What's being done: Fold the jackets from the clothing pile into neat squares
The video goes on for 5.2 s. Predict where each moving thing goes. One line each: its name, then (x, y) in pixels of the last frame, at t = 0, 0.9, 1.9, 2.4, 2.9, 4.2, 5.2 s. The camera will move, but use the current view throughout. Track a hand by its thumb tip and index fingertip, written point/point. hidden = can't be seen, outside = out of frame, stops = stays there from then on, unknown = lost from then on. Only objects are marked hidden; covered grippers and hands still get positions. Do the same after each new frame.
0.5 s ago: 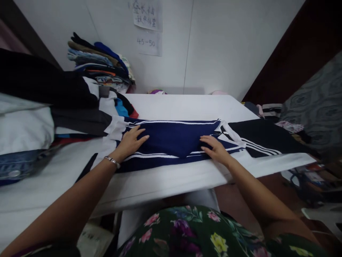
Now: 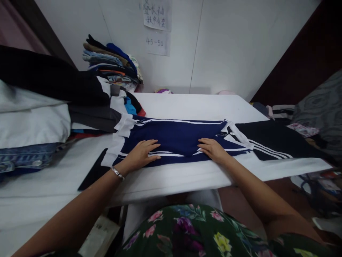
left hand: (160, 157)/(161, 146) (144, 155)/(158, 147) (144, 128)/(145, 126) (138, 123)/(141, 121) (151, 120)/(151, 117) (160, 129)/(159, 121) (160, 130)/(159, 122)
right hand: (201, 150)/(196, 147) (241, 149)/(230, 139) (191, 141)/(190, 132) (180, 140)/(181, 132) (179, 140)/(181, 132) (201, 122)/(205, 118) unknown

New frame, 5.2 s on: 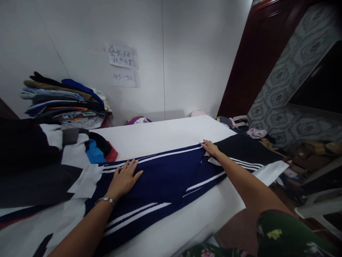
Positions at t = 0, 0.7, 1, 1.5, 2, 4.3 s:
navy jacket with white stripes and collar: (160, 178) (163, 179) (165, 179) (168, 181) (160, 184) (173, 181)
left hand: (140, 172)/(137, 162) (139, 173)/(137, 162) (140, 173)/(138, 162) (144, 173)/(141, 163) (82, 187)/(77, 186) (94, 184)/(91, 193)

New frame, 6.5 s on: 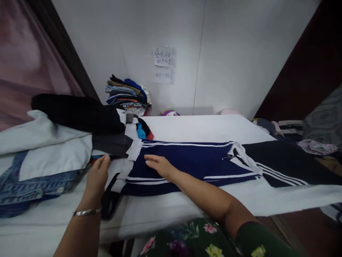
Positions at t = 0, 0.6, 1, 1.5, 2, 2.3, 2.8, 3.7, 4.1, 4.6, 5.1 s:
left hand: (110, 156)/(113, 155) (158, 183)/(159, 178) (152, 181)/(157, 178) (152, 182)/(157, 176) (151, 183)/(156, 178) (151, 183)/(155, 177) (150, 182)/(154, 176) (147, 183)/(150, 177) (144, 184)/(148, 177) (157, 172)/(162, 163) (156, 168)/(162, 163)
right hand: (144, 161)/(143, 155) (204, 180)/(200, 172) (214, 180)/(212, 172) (216, 175)/(212, 173) (220, 178)/(215, 172) (232, 176)/(227, 170) (241, 174)/(238, 167) (253, 172)/(247, 166) (255, 173)/(246, 166) (211, 173)/(203, 166) (206, 175)/(200, 166)

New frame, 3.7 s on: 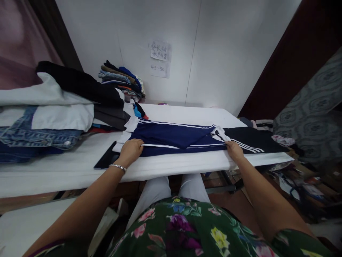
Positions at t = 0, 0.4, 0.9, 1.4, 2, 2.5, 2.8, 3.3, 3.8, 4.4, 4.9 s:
left hand: (143, 146)/(145, 145) (140, 147)/(143, 145) (151, 141)/(155, 135) (150, 138)/(155, 136) (144, 135)/(147, 137) (147, 127)/(150, 126) (151, 127)/(150, 123) (151, 128)/(150, 124) (151, 128)/(150, 124) (151, 128)/(151, 127) (148, 130)/(150, 129)
right hand: (227, 145)/(224, 141) (228, 145)/(223, 141) (195, 145)/(190, 140) (192, 146)/(187, 140) (186, 147)/(182, 145) (191, 142)/(187, 137) (199, 131)/(201, 127) (205, 128)/(204, 128) (210, 125)/(211, 124) (215, 128)/(212, 127) (216, 127)/(214, 127)

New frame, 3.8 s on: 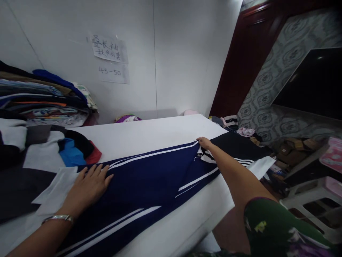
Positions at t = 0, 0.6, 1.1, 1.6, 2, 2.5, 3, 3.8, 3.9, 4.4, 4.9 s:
left hand: (109, 178)/(107, 167) (109, 178)/(110, 172) (104, 182)/(109, 176) (111, 177)/(111, 169) (112, 176)/(109, 166) (114, 175)/(111, 165) (137, 218)/(134, 206) (129, 219)/(136, 208) (125, 219)/(135, 209) (121, 220)/(133, 210) unknown
right hand: (195, 141)/(196, 140) (201, 143)/(197, 143) (201, 142)/(199, 142) (194, 139)/(191, 135) (186, 147)/(186, 143) (188, 173)/(183, 167) (195, 189)/(189, 182) (217, 168)/(207, 164) (221, 164)/(211, 159) (222, 164)/(212, 158) (214, 170)/(204, 165)

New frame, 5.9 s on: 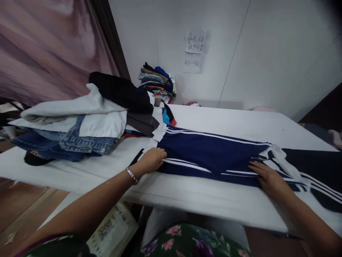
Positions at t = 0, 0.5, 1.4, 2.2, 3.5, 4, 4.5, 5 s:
navy jacket with white stripes and collar: (207, 154) (206, 155) (205, 154) (202, 156) (201, 152) (201, 152) (201, 151) (204, 153)
left hand: (160, 161)/(164, 160) (156, 154)/(161, 154) (168, 140)/(168, 132) (169, 127)/(168, 128) (177, 138)/(179, 136) (178, 138)/(179, 135) (181, 137)/(179, 129) (187, 149)/(186, 142)
right hand: (258, 176)/(246, 167) (243, 173)/(234, 165) (222, 163)/(219, 152) (231, 145)/(233, 141) (239, 141)/(244, 138) (253, 143)/(259, 140) (231, 152)/(233, 145) (232, 154)/(232, 147)

